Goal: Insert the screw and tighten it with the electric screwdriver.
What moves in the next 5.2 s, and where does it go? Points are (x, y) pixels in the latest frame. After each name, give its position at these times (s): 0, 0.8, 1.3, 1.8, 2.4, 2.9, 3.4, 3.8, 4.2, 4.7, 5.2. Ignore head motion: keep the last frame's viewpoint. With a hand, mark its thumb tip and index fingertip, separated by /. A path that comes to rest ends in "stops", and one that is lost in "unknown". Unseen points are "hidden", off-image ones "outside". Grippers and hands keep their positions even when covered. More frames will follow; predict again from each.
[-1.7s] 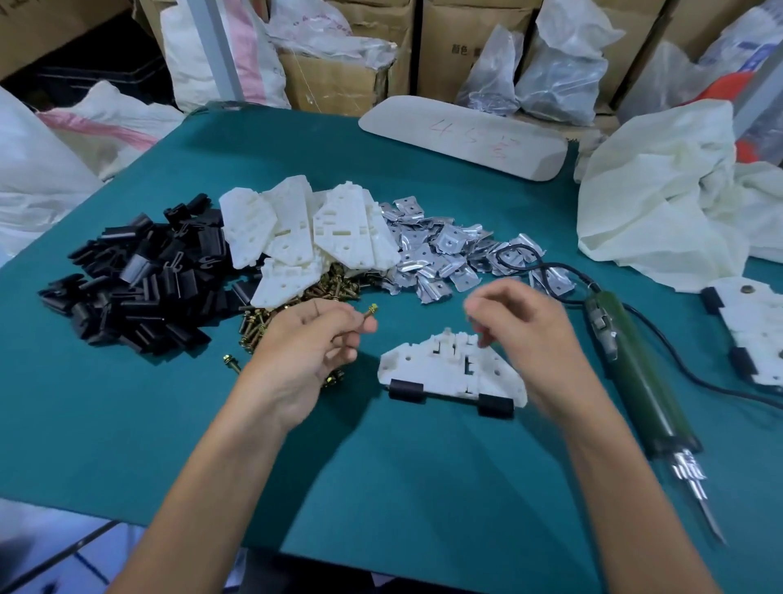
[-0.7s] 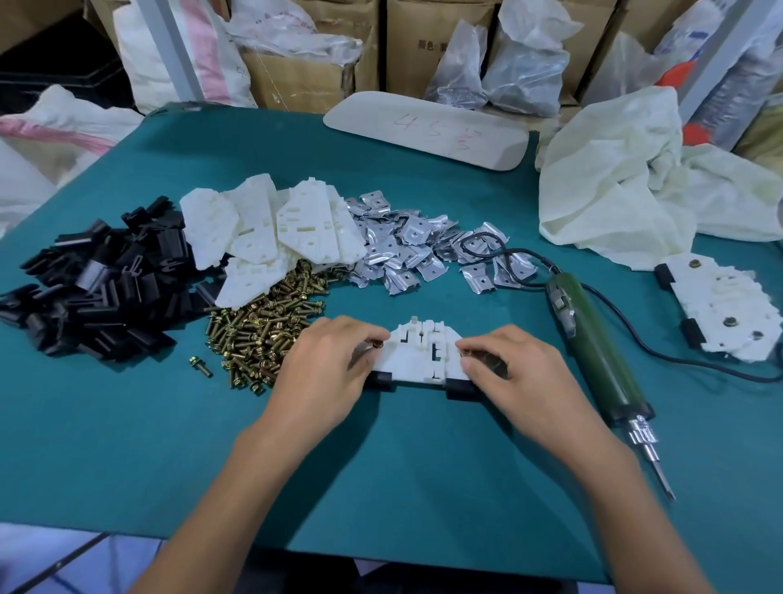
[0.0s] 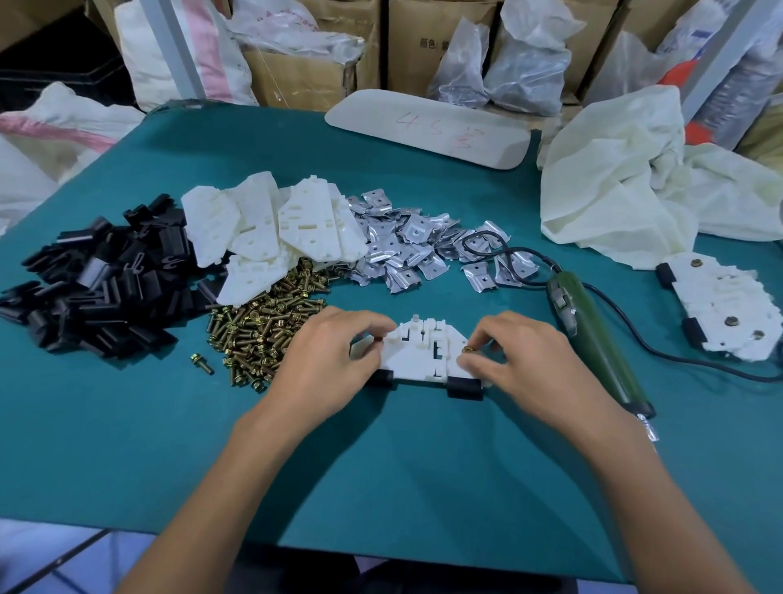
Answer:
white plastic plate with black clips: (422, 355) (428, 355) (439, 360) stops
green electric screwdriver: (601, 350) (601, 350) (614, 341) (657, 310) (627, 208) (583, 209) (552, 205) (521, 210) (521, 210) (547, 208) (529, 207)
left hand: (377, 345)/(392, 328) (420, 371)/(407, 305) (457, 396)/(431, 311) stops
right hand: (461, 357)/(470, 354) (520, 341)/(538, 314) (582, 345)/(596, 360) (695, 273)/(614, 281) (568, 202)/(571, 232) (531, 218)/(539, 237) (509, 221)/(516, 239) (487, 230)/(502, 250) (493, 227)/(506, 248) (521, 218)/(527, 241) (495, 222)/(508, 240)

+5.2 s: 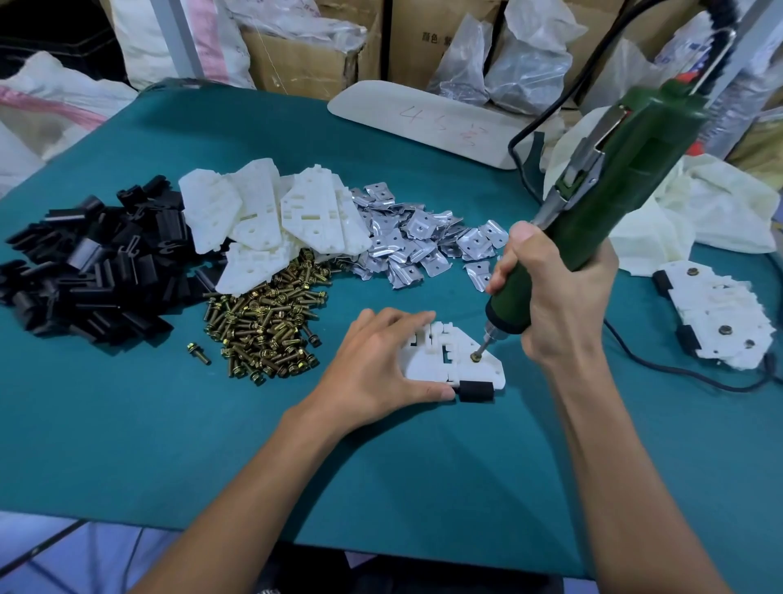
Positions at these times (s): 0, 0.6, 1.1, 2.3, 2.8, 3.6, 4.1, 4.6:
white plastic plate with black clips: (442, 360) (429, 360) (438, 363) (438, 366) (439, 376) (442, 364) (428, 336) (520, 338)
brass screw: hidden (445, 392) (479, 358) (477, 360) (479, 378) (477, 360) (458, 321) (535, 283)
brass screw: (476, 356) hidden hidden hidden hidden hidden hidden (509, 387)
green electric screwdriver: (599, 206) (671, 198) (661, 208) (597, 213) (586, 221) (563, 363) (581, 365) (581, 365)
left hand: (457, 393)/(432, 307) (438, 326)/(371, 333) (473, 402)/(437, 328) (473, 402)/(439, 330) (465, 406)/(446, 341) (462, 395)/(441, 330) (449, 361)/(423, 308) (442, 355)/(427, 306)
right hand: (511, 221)/(521, 240) (578, 200)/(578, 220) (561, 208)/(563, 231) (509, 227)/(525, 244) (530, 220)/(531, 239) (539, 338)/(556, 363) (445, 383)/(429, 339) (521, 328)/(539, 313)

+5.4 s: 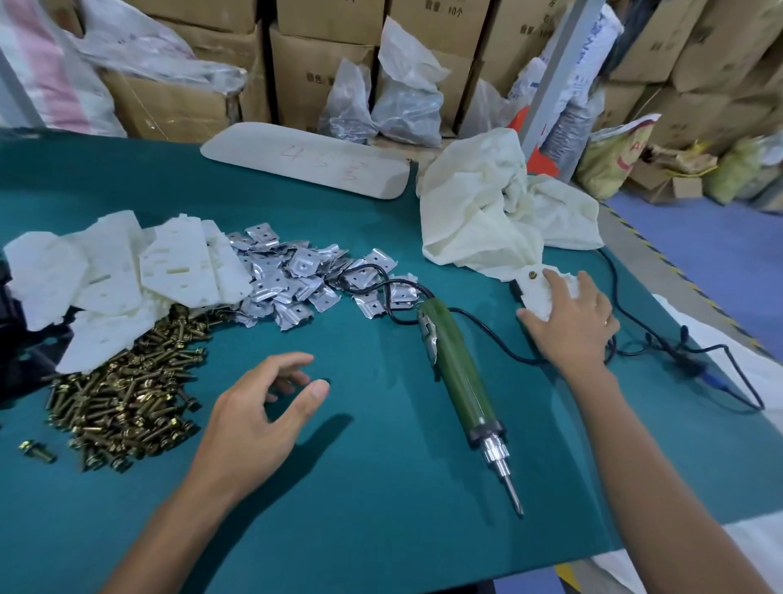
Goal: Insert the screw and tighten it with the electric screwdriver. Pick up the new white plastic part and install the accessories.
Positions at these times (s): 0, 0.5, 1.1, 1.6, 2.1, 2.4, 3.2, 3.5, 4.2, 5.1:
white plastic plate: (179, 261) (179, 261) (182, 254) (191, 261) (249, 287) (319, 402) (323, 423) (324, 423) (321, 422) (313, 424)
black plastic clip: hidden hidden hidden hidden hidden hidden hidden hidden outside (365, 328)
left hand: (320, 390)/(317, 365) (322, 390)/(316, 367) (222, 284)/(197, 255) (238, 298)/(160, 225) (297, 371)/(207, 244) (362, 482)/(287, 351) outside outside outside (280, 344)/(285, 326)
right hand: (519, 312)/(546, 277) (534, 305)/(566, 268) (330, 355)/(327, 344) (329, 354)/(328, 347) (330, 348)/(329, 342) (334, 339)/(338, 321) (326, 359)/(325, 344) (327, 358)/(324, 345) (325, 358)/(322, 343) (369, 327)/(376, 332)

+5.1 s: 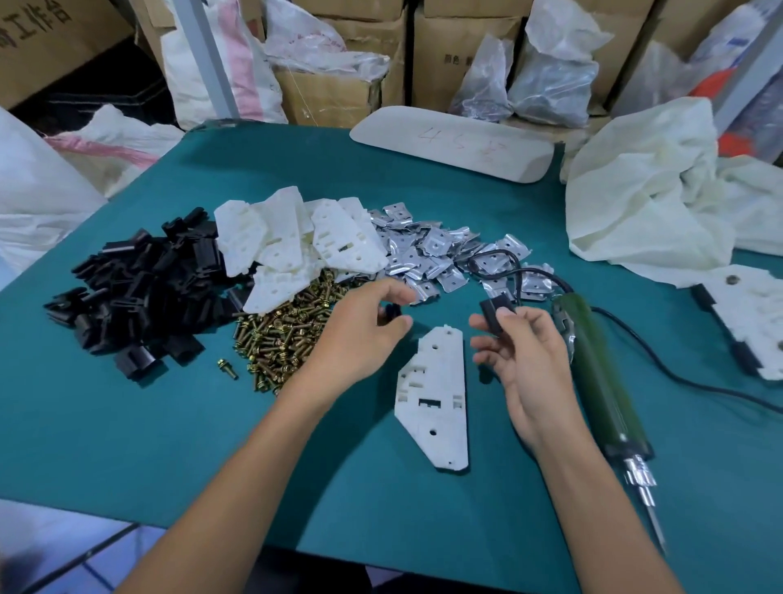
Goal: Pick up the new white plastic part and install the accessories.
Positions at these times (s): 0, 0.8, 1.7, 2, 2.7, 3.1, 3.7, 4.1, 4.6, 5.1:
white plastic plate: (433, 397) (433, 374) (441, 379) (438, 387) (424, 359) (421, 359) (438, 377) (438, 386) stops
black plastic clip: (495, 314) (469, 324) (455, 329) (449, 322) (434, 307) (431, 307) (454, 328) (465, 343) stops
black plastic clip: (390, 314) (374, 304) (374, 304) (371, 305) (476, 390) (461, 390) (463, 417) stops
left hand: (410, 316)/(418, 300) (437, 343)/(416, 330) (449, 340)/(417, 333) (447, 342)/(420, 304) (426, 321)/(397, 320) (422, 323)/(395, 321) (439, 342)/(412, 333) (423, 316)/(408, 302) (395, 272)/(407, 236) (397, 315)/(401, 260)
right hand: (500, 313)/(508, 319) (477, 329)/(472, 309) (450, 307)/(459, 291) (364, 293)/(374, 289) (469, 367)/(486, 388) (468, 398)/(467, 376) (473, 354)/(469, 349) (484, 318)/(476, 325) (483, 316)/(477, 325) (484, 315)/(479, 317)

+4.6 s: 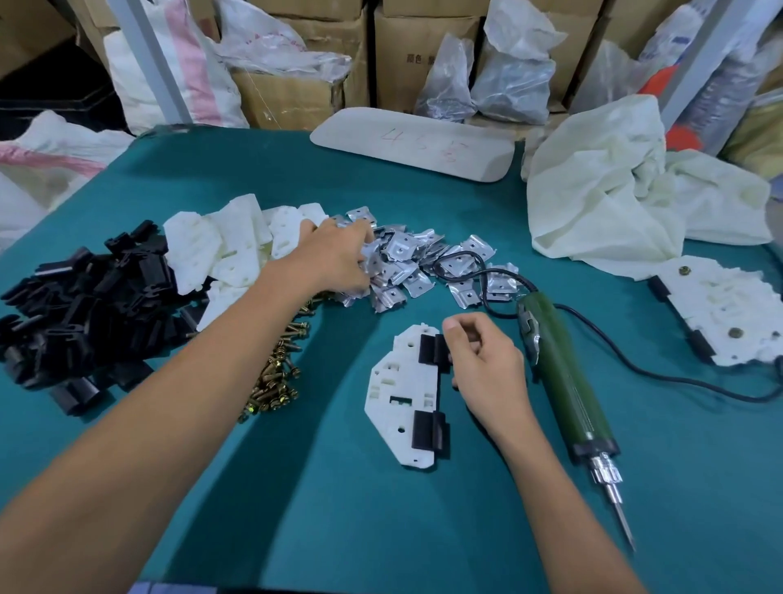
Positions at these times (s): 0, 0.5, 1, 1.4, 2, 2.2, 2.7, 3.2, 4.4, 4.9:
white plastic plate: (405, 394) (405, 394) (405, 394) (405, 394) (401, 394) (402, 396) (396, 382) (392, 384) (406, 403) (406, 403)
black plastic clip: (428, 430) (428, 430) (428, 430) (428, 430) (428, 430) (428, 430) (413, 426) (409, 429) (435, 434) (435, 434)
silver metal bracket: hidden (359, 306) (348, 349) (401, 336) (411, 338) (412, 338) (417, 326) (411, 329) (411, 348) (411, 348)
left hand: (360, 280)/(371, 242) (362, 325)/(364, 268) (341, 359)/(353, 302) (397, 342)/(402, 279) (404, 350)/(416, 287) (408, 354)/(413, 294) (400, 332)/(406, 345) (395, 333)/(397, 353) (389, 303)/(375, 301) (369, 291)/(361, 298)
right hand: (450, 321)/(444, 331) (450, 320)/(445, 323) (454, 325)/(446, 329) (462, 328)/(446, 337) (437, 340)/(433, 328) (429, 342)/(437, 326) (431, 335)/(435, 313) (426, 333)/(432, 312) (436, 334)/(443, 326) (444, 329)/(446, 326)

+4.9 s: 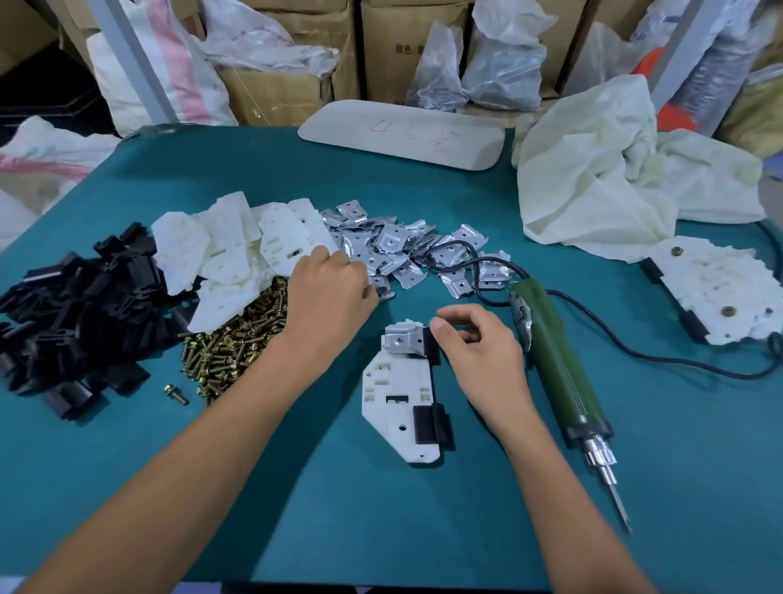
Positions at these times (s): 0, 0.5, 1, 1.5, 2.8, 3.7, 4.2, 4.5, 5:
white plastic plate: (400, 394) (400, 394) (400, 394) (400, 394) (397, 306) (399, 316) (392, 310) (392, 310) (395, 316)
black plastic clip: (429, 342) (429, 342) (429, 342) (429, 342) (435, 260) (437, 268) (424, 268) (417, 268) (419, 281)
black plastic clip: (429, 424) (429, 424) (429, 424) (429, 424) hidden (433, 353) (427, 333) stops
silver metal bracket: (404, 339) (404, 339) (404, 339) (404, 339) (409, 256) (410, 265) (398, 267) (391, 268) (395, 282)
silver metal bracket: hidden hidden (345, 336) (362, 374) (409, 343) (406, 353) (397, 333) stops
left hand: (360, 284)/(352, 292) (358, 277)/(350, 284) (345, 356)/(336, 315) (358, 393)/(357, 329) (395, 344)/(386, 304) (391, 364)/(387, 310) (375, 339)/(377, 301) (370, 348)/(374, 305) (377, 350)/(378, 312)
right hand: (436, 319)/(438, 316) (439, 317)/(440, 317) (442, 321)/(441, 316) (468, 401)/(453, 401) (421, 342)/(423, 320) (421, 352)/(418, 331) (411, 353)/(418, 314) (416, 354)/(423, 309) (433, 351)/(422, 317)

